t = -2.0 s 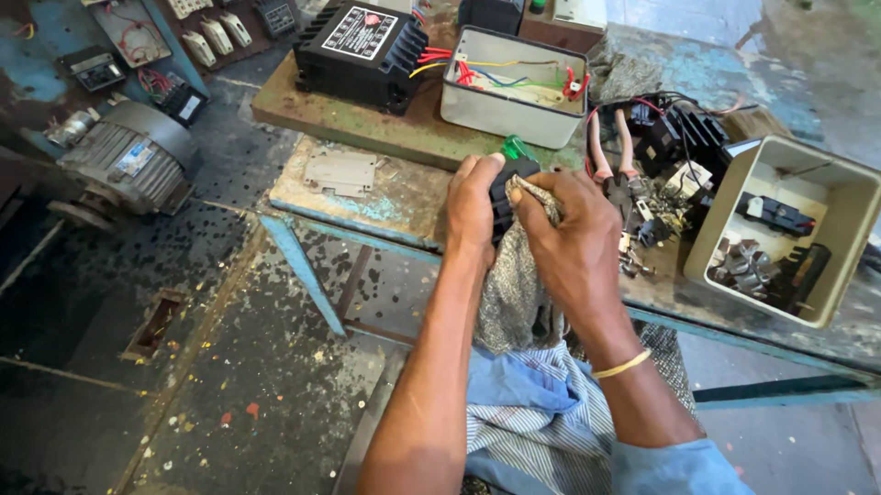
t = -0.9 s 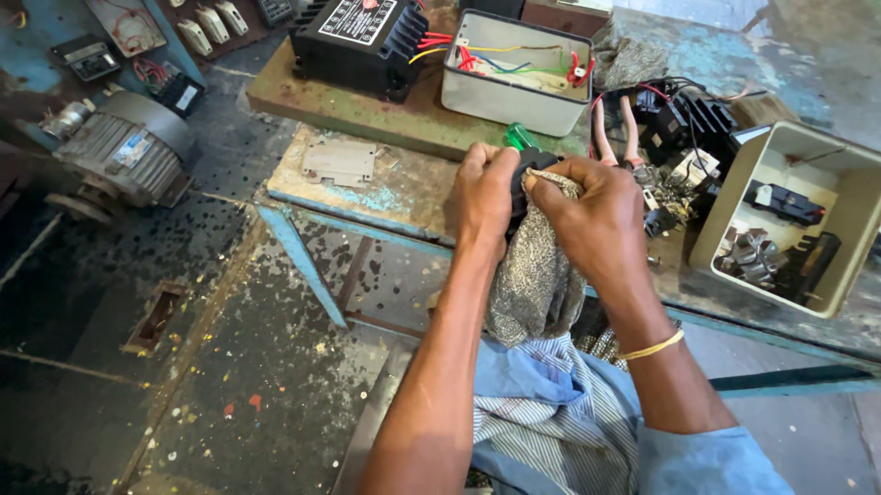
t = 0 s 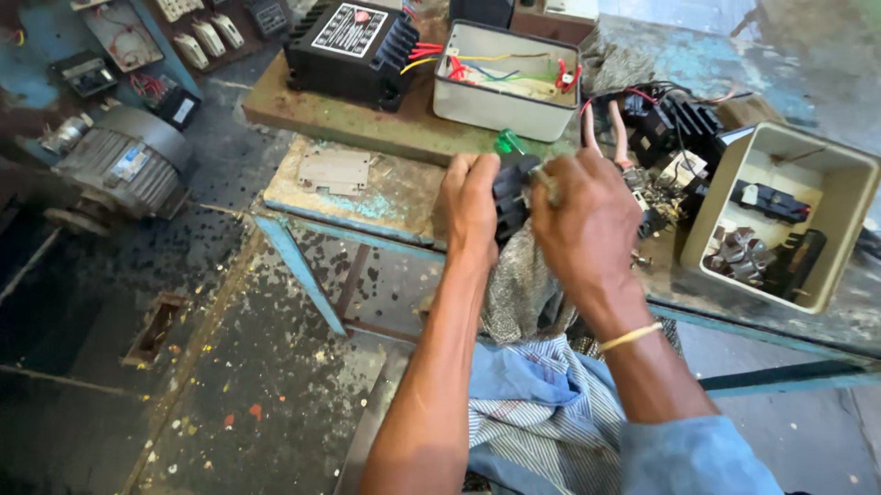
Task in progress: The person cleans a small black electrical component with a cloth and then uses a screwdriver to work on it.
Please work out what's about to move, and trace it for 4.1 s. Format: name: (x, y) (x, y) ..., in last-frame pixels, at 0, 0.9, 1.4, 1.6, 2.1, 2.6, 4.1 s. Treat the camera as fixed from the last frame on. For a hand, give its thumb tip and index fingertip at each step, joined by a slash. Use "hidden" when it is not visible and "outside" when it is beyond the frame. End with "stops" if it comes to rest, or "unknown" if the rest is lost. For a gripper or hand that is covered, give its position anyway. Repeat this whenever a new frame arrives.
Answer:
left hand: (490, 156)/(495, 170) (479, 154)/(486, 167) (472, 150)/(481, 158) (478, 153)/(488, 168) (475, 149)/(486, 158) (472, 144)/(480, 157) (480, 143)/(487, 168)
right hand: (539, 181)/(550, 173) (525, 191)/(535, 181) (519, 206)/(526, 191) (535, 187)/(545, 177) (531, 213)/(531, 199) (528, 207)/(532, 193) (531, 224)/(531, 203)

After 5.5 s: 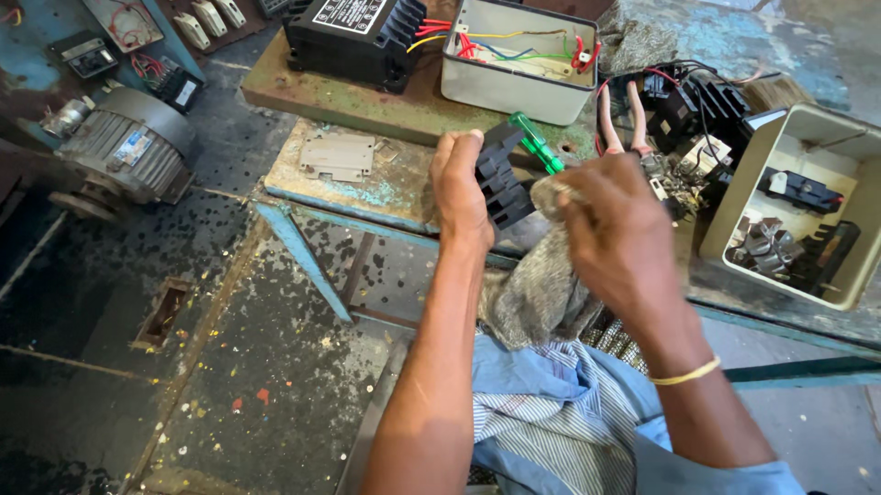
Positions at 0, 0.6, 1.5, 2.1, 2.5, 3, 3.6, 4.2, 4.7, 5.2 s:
small black plastic electrical component: (502, 177) (509, 172) (505, 147) (503, 148) (505, 148) (506, 144) (497, 136) (504, 141) stops
grey speckled cloth rag: (537, 285) (552, 271) (525, 276) (536, 265) (538, 264) (534, 267) (525, 264) (521, 274) stops
green-handled screwdriver: (546, 157) (546, 157) (546, 157) (562, 160) (716, 92) (681, 135) (699, 170) (666, 169) (659, 159) (662, 160)
left hand: (473, 133)/(476, 147) (478, 125)/(479, 143) (533, 176)/(493, 100) (530, 182)/(495, 116) (537, 180)/(503, 118) (523, 169)/(504, 118) (516, 131)/(503, 123) (523, 142)/(511, 125) stops
right hand: (571, 199)/(562, 180) (614, 177)/(621, 169) (545, 190)/(548, 164) (580, 182)/(581, 178) (695, 105)/(676, 124) (628, 141)/(611, 143) (661, 145)/(623, 172) (617, 147)/(587, 163) (609, 140)/(578, 163) (599, 142)/(579, 165)

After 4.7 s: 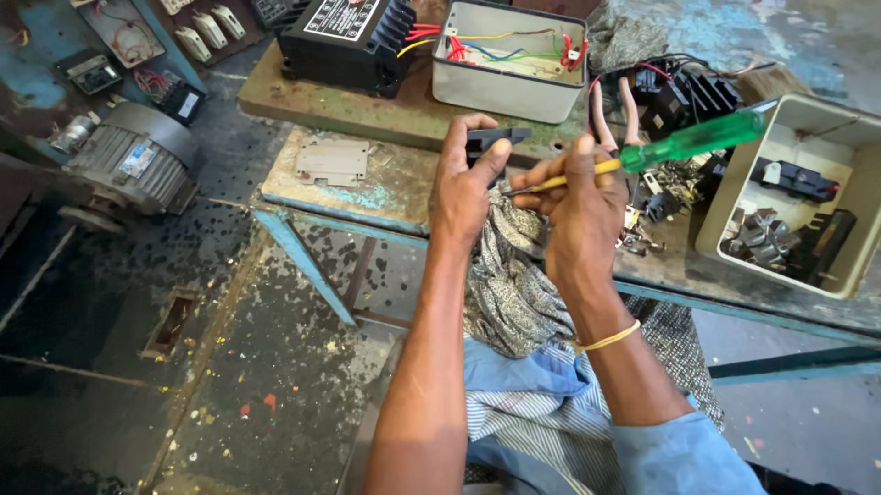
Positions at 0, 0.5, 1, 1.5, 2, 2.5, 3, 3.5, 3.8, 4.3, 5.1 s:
small black plastic electrical component: (490, 144) (493, 143) (491, 143) (490, 145) (492, 143) (494, 147) (497, 147) (502, 150) (509, 152) stops
green-handled screwdriver: (633, 159) (634, 160) (651, 160) (640, 159) (654, 180) (649, 183) (636, 193) (635, 201) (640, 212) (640, 207) (636, 202)
left hand: (510, 143)/(495, 128) (510, 144)/(492, 130) (510, 145)/(494, 129) (507, 140)/(494, 125) (510, 140)/(500, 129) (510, 146)/(503, 132) (512, 145)/(508, 136) stops
right hand: (591, 142)/(563, 165) (581, 144)/(564, 167) (605, 139)/(578, 162) (592, 141)/(565, 171) (617, 160)/(584, 165) (617, 157)/(582, 180) (606, 165)/(572, 184) (582, 176)/(560, 178) (565, 187)/(554, 187) (576, 184)/(567, 183) (570, 178)/(559, 178)

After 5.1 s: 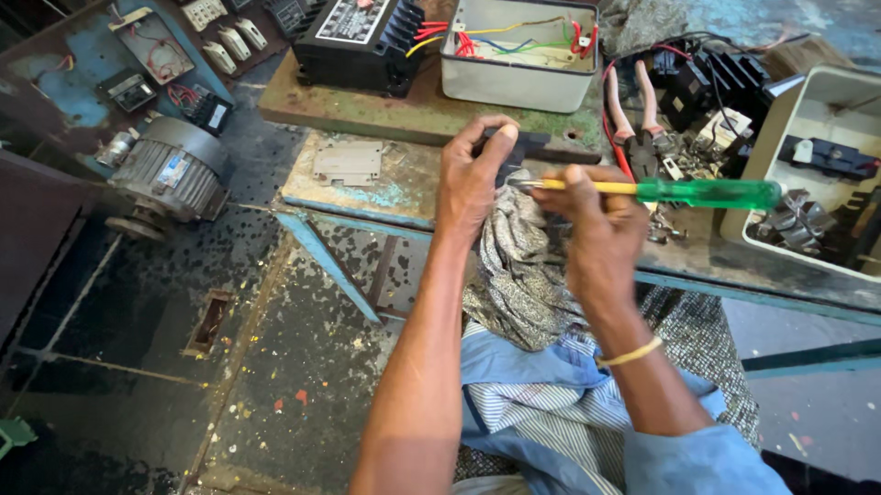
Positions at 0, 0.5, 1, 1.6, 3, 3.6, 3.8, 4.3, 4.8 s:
small black plastic electrical component: (515, 151) (514, 154) (514, 156) (514, 158) (498, 164) (495, 168) (494, 168) (493, 152) (497, 153)
grey speckled cloth rag: (522, 268) (523, 269) (522, 268) (521, 269) (527, 268) (538, 250) (530, 256) stops
green-handled screwdriver: (647, 191) (652, 192) (652, 190) (650, 189) (610, 130) (615, 112) (569, 112) (541, 127) (686, 107)
left hand: (508, 132)/(516, 129) (509, 133)/(517, 130) (508, 134)/(517, 130) (510, 138)/(516, 133) (497, 129)/(506, 123) (494, 130)/(504, 126) (492, 130)/(505, 126) (510, 174)/(510, 123) (511, 176)/(507, 128)
right hand: (577, 170)/(566, 171) (582, 172)/(573, 174) (583, 172)/(572, 177) (586, 170)/(575, 175) (576, 158)/(560, 160) (572, 146)/(573, 153) (538, 152)/(544, 154) (536, 159)/(541, 158) (633, 110)/(617, 114)

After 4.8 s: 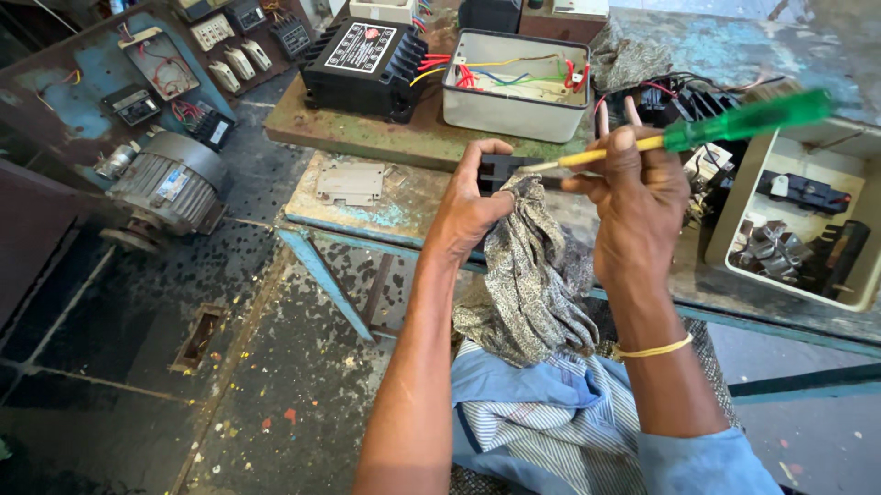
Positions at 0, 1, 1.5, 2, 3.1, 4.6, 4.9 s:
green-handled screwdriver: (676, 138) (631, 214) (642, 195) (582, 241) (637, 206) (630, 184) (529, 186)
right hand: (626, 139)/(611, 141) (570, 179)/(566, 191) (587, 168)/(573, 180) (535, 199)/(535, 203) (578, 173)/(569, 188) (586, 159)/(576, 173) (528, 203)/(542, 176)

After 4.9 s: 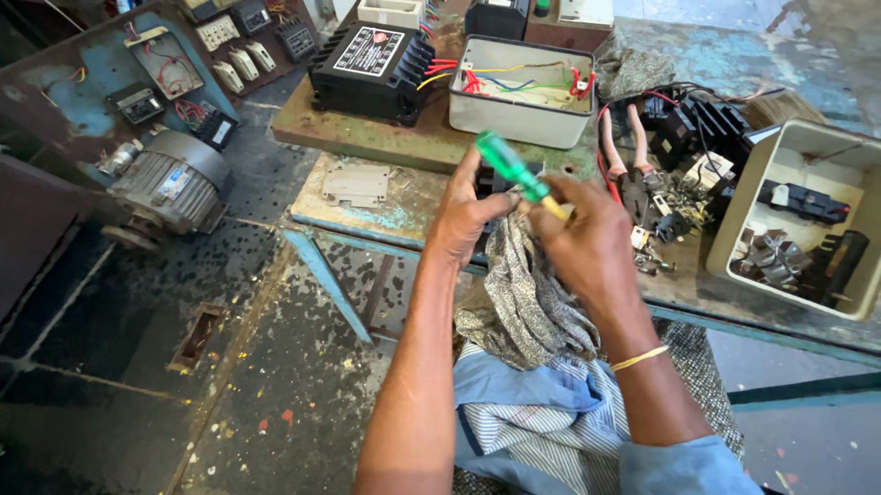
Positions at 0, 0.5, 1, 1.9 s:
green-handled screwdriver: (535, 191) (554, 173) (616, 159) (645, 209)
left hand: (519, 196)/(511, 157) (510, 196)/(514, 162) (515, 184)/(514, 166) (500, 175)/(506, 161)
right hand: (534, 207)/(548, 181) (540, 190)/(555, 204) (589, 168)/(568, 190) (604, 183)/(581, 181)

